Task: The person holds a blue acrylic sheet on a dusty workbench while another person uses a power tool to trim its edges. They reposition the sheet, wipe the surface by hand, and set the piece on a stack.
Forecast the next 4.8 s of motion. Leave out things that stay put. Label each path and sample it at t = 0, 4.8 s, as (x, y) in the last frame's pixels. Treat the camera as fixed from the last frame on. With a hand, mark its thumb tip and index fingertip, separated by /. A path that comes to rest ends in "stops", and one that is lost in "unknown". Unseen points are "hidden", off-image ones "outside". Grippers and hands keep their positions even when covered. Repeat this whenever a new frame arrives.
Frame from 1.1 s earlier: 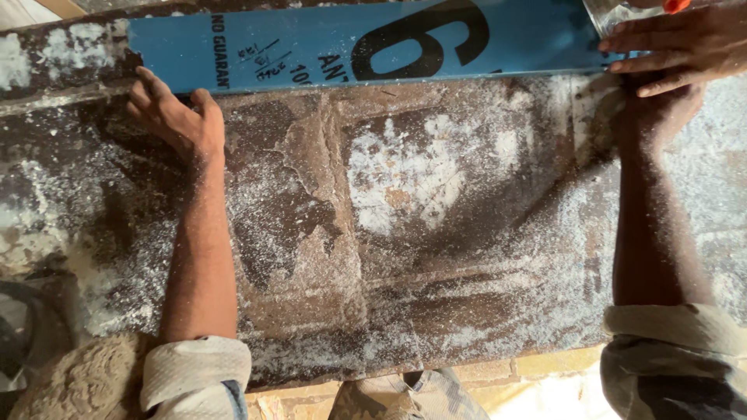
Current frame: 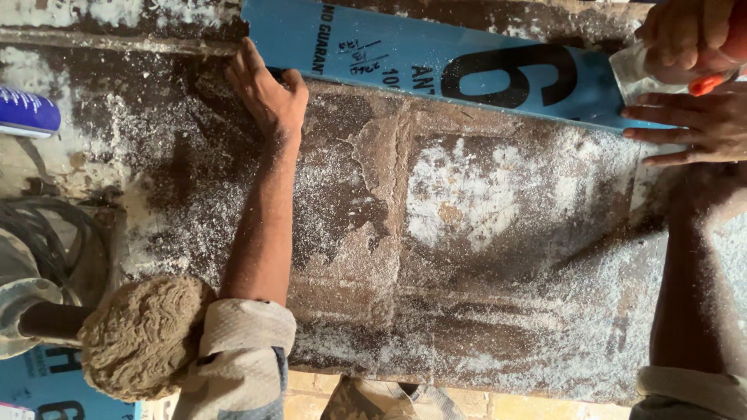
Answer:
left hand: (283, 72)/(240, 40) (284, 66)/(226, 56)

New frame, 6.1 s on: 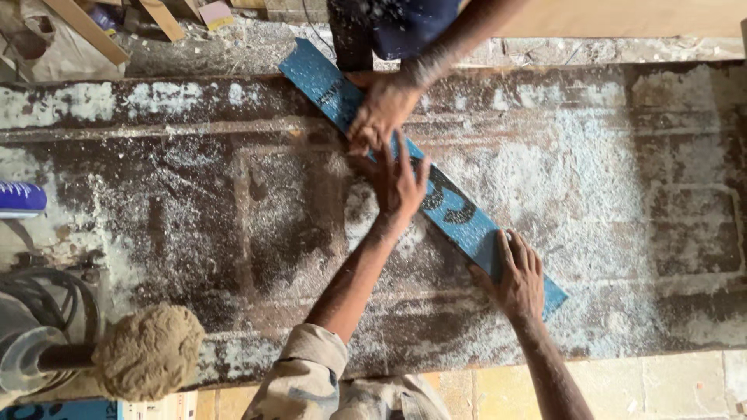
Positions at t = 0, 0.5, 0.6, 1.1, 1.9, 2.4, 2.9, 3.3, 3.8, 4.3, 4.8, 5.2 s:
narrow blue acrylic strip: (423, 181) (429, 185) (427, 184) (434, 195) (426, 185) (431, 187) (431, 188) (431, 187) (433, 186) (432, 184) (472, 256) (585, 271)
left hand: (425, 158)/(394, 131) (452, 184)/(443, 159) (452, 184)/(442, 161) (451, 183)/(440, 162) (451, 184)/(440, 163) (452, 184)/(440, 163) (452, 184)/(439, 165) (452, 184)/(440, 164) (455, 184)/(442, 162) (460, 197)/(449, 165) (411, 182)/(420, 184) (523, 224)/(592, 213)

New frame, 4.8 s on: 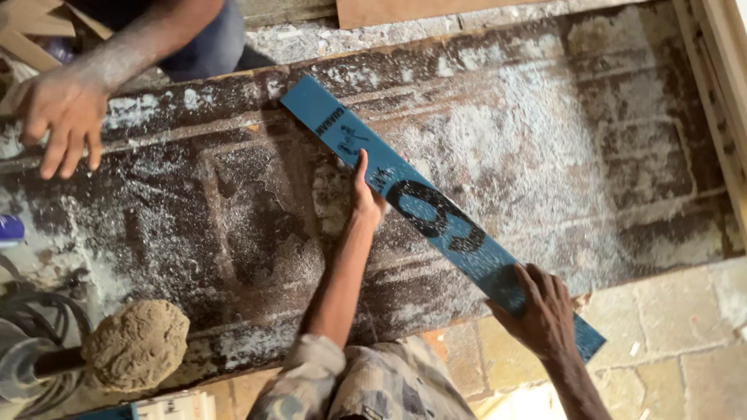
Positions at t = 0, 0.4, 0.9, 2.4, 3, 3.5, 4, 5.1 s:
narrow blue acrylic strip: (432, 215) (509, 199) (680, 282) outside outside outside (728, 312) outside
left hand: (363, 153)/(375, 156) (441, 162)/(506, 144) (676, 317)/(706, 211) (744, 305)/(713, 267) outside (704, 238)/(711, 181) (458, 197)/(436, 182) outside
right hand: (490, 306)/(516, 264) (572, 296)/(646, 254) outside outside outside outside outside outside

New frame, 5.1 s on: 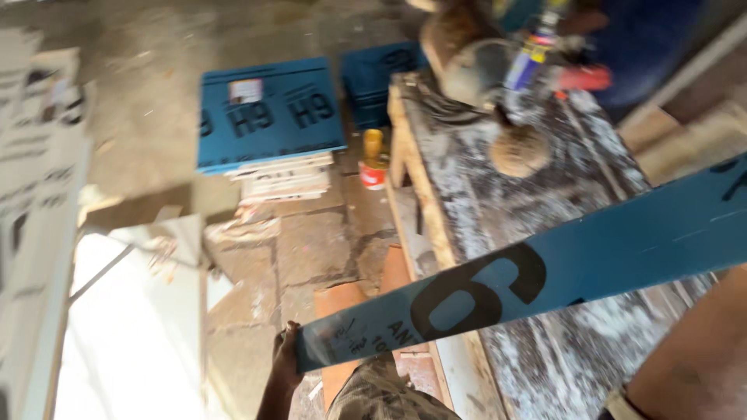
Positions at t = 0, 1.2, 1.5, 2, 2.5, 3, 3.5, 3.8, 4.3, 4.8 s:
narrow blue acrylic strip: (484, 289) (277, 159) (277, 126) (279, 132) (281, 144) (284, 147) (285, 134) (342, 128) stops
left hand: (289, 320)/(301, 328) (179, 187)/(173, 208) (198, 151)/(188, 162) (211, 146)/(203, 148) (211, 152)/(203, 155) (211, 152)/(205, 156) (204, 146)/(194, 150) (216, 131)/(212, 139) (299, 114)/(306, 111) (384, 183)/(392, 186)
right hand: outside/(728, 170) (381, 144)/(383, 148) (361, 123)/(365, 127) (354, 133)/(358, 135) (354, 141)/(357, 143) (356, 146)/(360, 148) (354, 145)/(360, 148) (330, 150)/(340, 153) (323, 199)/(323, 203) (389, 298)/(394, 306)

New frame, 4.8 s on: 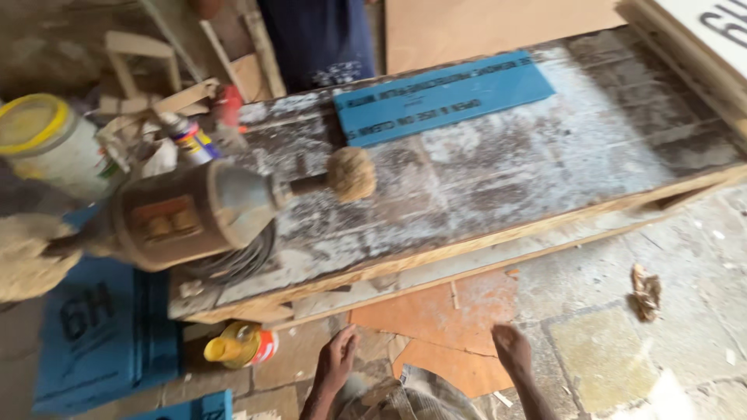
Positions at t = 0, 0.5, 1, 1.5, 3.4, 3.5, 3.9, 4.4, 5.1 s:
left hand: (355, 339)/(353, 327) (442, 170)/(426, 157) (529, 154)/(508, 132) (609, 139)/(599, 120) (471, 121)/(483, 125) (433, 129)/(439, 134) (362, 138)/(347, 139) (358, 123)/(340, 126) (356, 128)/(340, 128)
right hand: (489, 326)/(492, 320) (507, 196)/(506, 182) (627, 226)/(618, 225) (701, 266)/(687, 270) (534, 123)/(539, 107) (540, 98)/(549, 90) (536, 90)/(552, 83) (521, 84)/(541, 72) (531, 77)/(542, 67)

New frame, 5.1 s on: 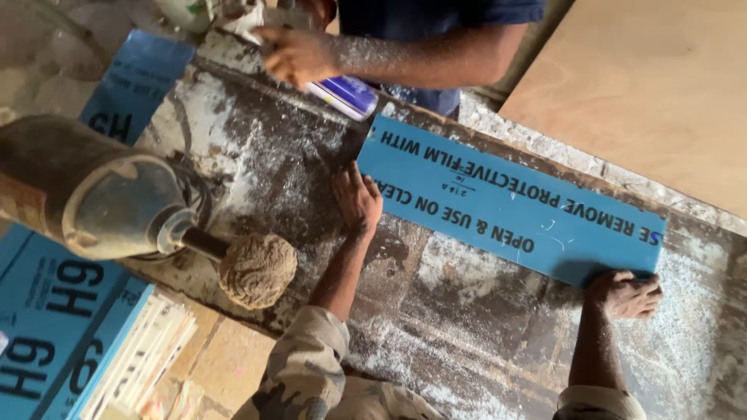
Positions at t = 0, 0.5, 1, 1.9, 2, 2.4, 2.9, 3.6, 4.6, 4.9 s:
wide blue acrylic sheet with protective film text: (508, 204) (503, 204) (502, 203) (499, 204) (500, 204) (508, 207) (491, 204) (505, 206) (499, 205) (499, 205)
right hand: (634, 270)/(661, 272) (629, 263)/(668, 262) (626, 270)/(656, 266) (632, 265)/(656, 264) (633, 265)/(657, 265) (635, 266)/(648, 266) (478, 186)/(485, 181) (652, 277)/(663, 282) (651, 282)/(665, 274) (649, 282)/(664, 274)

